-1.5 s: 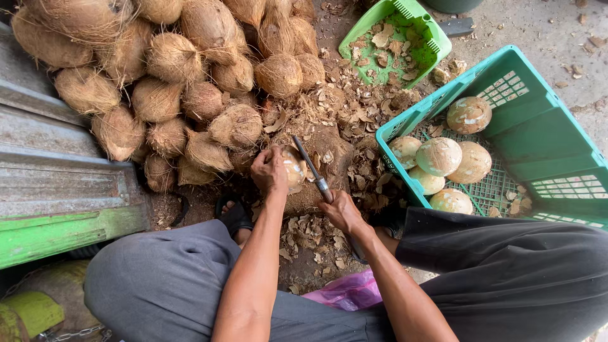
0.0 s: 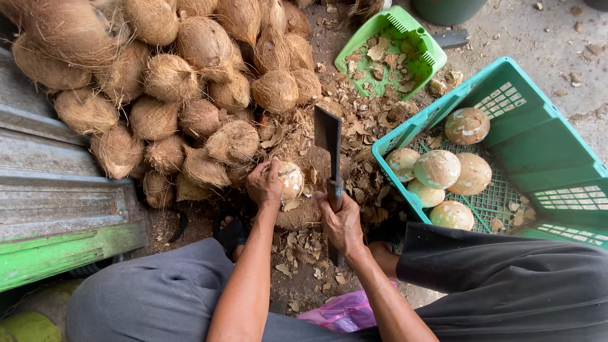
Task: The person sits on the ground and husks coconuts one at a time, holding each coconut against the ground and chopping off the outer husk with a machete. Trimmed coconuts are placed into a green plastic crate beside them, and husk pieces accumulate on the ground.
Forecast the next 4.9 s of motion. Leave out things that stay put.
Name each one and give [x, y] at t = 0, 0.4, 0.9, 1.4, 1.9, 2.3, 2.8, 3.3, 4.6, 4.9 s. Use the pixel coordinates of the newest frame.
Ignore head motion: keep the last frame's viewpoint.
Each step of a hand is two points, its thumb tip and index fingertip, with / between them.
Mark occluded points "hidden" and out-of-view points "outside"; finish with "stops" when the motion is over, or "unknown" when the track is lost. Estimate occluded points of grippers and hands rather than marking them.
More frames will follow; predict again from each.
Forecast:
machete: [335, 184] [327, 191] [319, 193] [328, 189] [319, 195] [326, 196] [333, 180] [321, 190] [325, 192] [336, 185]
left hand: [271, 159]/[272, 165] [274, 158]/[275, 166] [280, 164]/[275, 165] [276, 157]/[275, 166] [276, 157]/[274, 167] [273, 157]/[273, 165] [287, 153]/[258, 152] [276, 155]/[267, 163] [284, 163]/[278, 161] [284, 163]/[276, 165]
right hand: [321, 201]/[320, 209] [316, 204]/[318, 211] [320, 198]/[310, 204] [320, 207]/[329, 218] [315, 213]/[325, 221] [316, 214]/[332, 219] [319, 195]/[331, 206] [312, 203]/[325, 215] [322, 209]/[327, 218] [321, 196]/[326, 208]

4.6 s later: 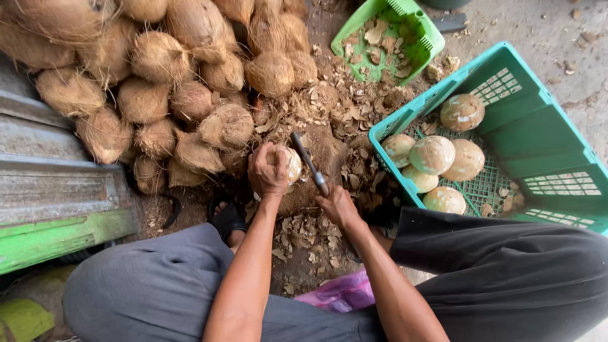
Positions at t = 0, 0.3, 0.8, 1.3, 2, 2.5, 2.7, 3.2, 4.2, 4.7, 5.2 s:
machete: [319, 179] [331, 171] [316, 176] [311, 179] [314, 182] [312, 180] [322, 170] [318, 175] [332, 175] [330, 171] [321, 180]
left hand: [279, 149]/[272, 147] [278, 149]/[271, 151] [287, 148]/[262, 141] [267, 142]/[265, 151] [271, 145]/[270, 148] [264, 137]/[262, 149] [276, 143]/[263, 140] [274, 144]/[268, 146] [274, 152]/[269, 156] [284, 146]/[259, 148] [265, 143]/[268, 153]
right hand: [316, 195]/[321, 204] [316, 182]/[321, 194] [307, 192]/[321, 202] [309, 191]/[315, 199] [314, 199]/[316, 207] [302, 196]/[317, 205] [314, 186]/[316, 194] [314, 192]/[317, 202] [315, 186]/[322, 201] [318, 185]/[327, 194] [314, 193]/[316, 201]

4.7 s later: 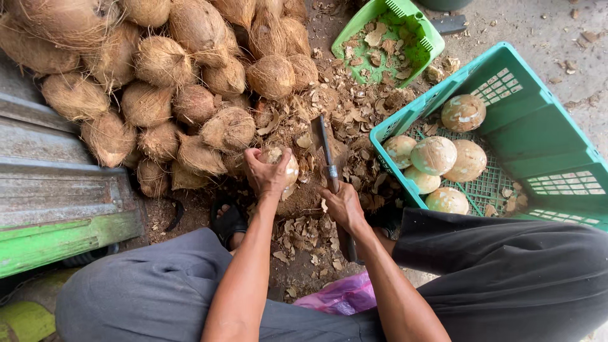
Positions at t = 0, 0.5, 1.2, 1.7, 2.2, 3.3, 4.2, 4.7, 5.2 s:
machete: [332, 173] [322, 182] [335, 170] [334, 172] [326, 175] [312, 182] [319, 184] [325, 180] [313, 188]
left hand: [286, 149]/[260, 151] [267, 146]/[269, 156] [274, 147]/[272, 158] [275, 149]/[271, 158] [274, 150]/[268, 159] [272, 149]/[264, 157] [261, 149]/[264, 163] [262, 151]/[263, 165] [284, 152]/[252, 160]
right hand: [320, 187]/[329, 196] [316, 196]/[318, 203] [325, 185]/[333, 199] [320, 186]/[330, 201] [315, 190]/[324, 202] [301, 203]/[311, 208] [310, 195]/[322, 208] [319, 195]/[332, 205] [308, 203]/[318, 212]

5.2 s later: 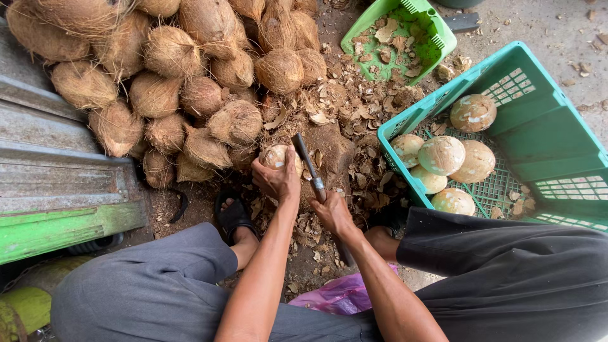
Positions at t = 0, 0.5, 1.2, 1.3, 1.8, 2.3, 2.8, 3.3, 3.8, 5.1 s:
machete: [317, 184] [340, 168] [317, 185] [320, 182] [317, 177] [318, 183] [315, 184] [334, 167] [335, 167] [330, 177]
left hand: [290, 147]/[257, 154] [276, 139]/[277, 151] [281, 146]/[278, 151] [279, 147]/[277, 150] [272, 141]/[274, 153] [271, 144]/[273, 153] [282, 147]/[278, 151] [281, 140]/[271, 151] [277, 147]/[274, 151] [275, 149]/[272, 151]
right hand: [312, 199]/[322, 208] [331, 181]/[334, 193] [317, 194]/[319, 206] [315, 194]/[324, 207] [310, 192]/[325, 200] [312, 195]/[324, 209] [314, 198]/[321, 208] [318, 181]/[331, 193] [317, 182]/[323, 196] [313, 187]/[318, 202]

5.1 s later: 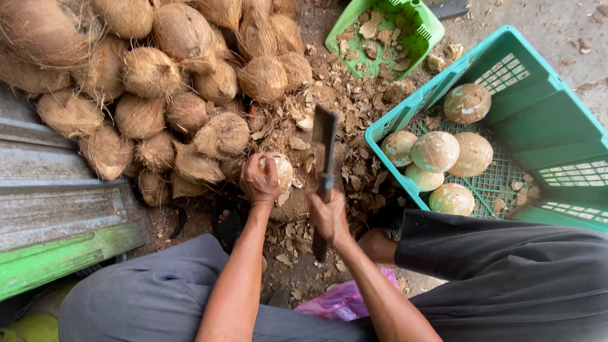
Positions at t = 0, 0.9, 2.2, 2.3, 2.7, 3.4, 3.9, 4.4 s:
machete: [326, 181] [327, 173] [322, 177] [310, 188] [312, 189] [318, 180] [327, 177] [321, 181]
left hand: [269, 157]/[267, 158] [277, 158]/[272, 159] [265, 148]/[264, 160] [264, 149]/[264, 162] [264, 149]/[268, 166] [272, 147]/[263, 159] [272, 151]/[265, 165] [281, 150]/[258, 161]

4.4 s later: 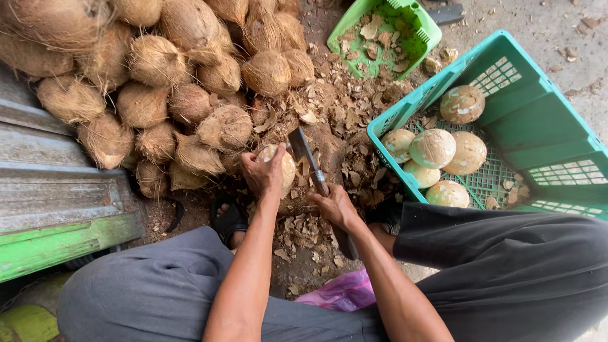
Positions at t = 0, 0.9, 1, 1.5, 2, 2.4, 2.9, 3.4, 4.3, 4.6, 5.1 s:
machete: [319, 178] [323, 167] [324, 166] [314, 177] [310, 183] [329, 172] [330, 173] [326, 174] [309, 189] [317, 182] [314, 183]
left hand: [281, 146]/[257, 156] [284, 146]/[263, 153] [281, 150]/[270, 149] [267, 143]/[265, 154] [268, 147]/[265, 155] [273, 153]/[271, 158] [270, 149]/[271, 159] [270, 150]/[268, 158] [258, 147]/[270, 162] [256, 148]/[267, 161] [258, 148]/[262, 160]
right hand: [310, 195]/[318, 201] [312, 182]/[321, 190] [313, 183]/[318, 189] [303, 189]/[317, 200] [303, 198]/[317, 209] [317, 189]/[327, 200] [317, 184]/[327, 199] [316, 191]/[326, 202] [307, 196]/[317, 205] [316, 198]/[321, 205] [307, 197]/[319, 208]

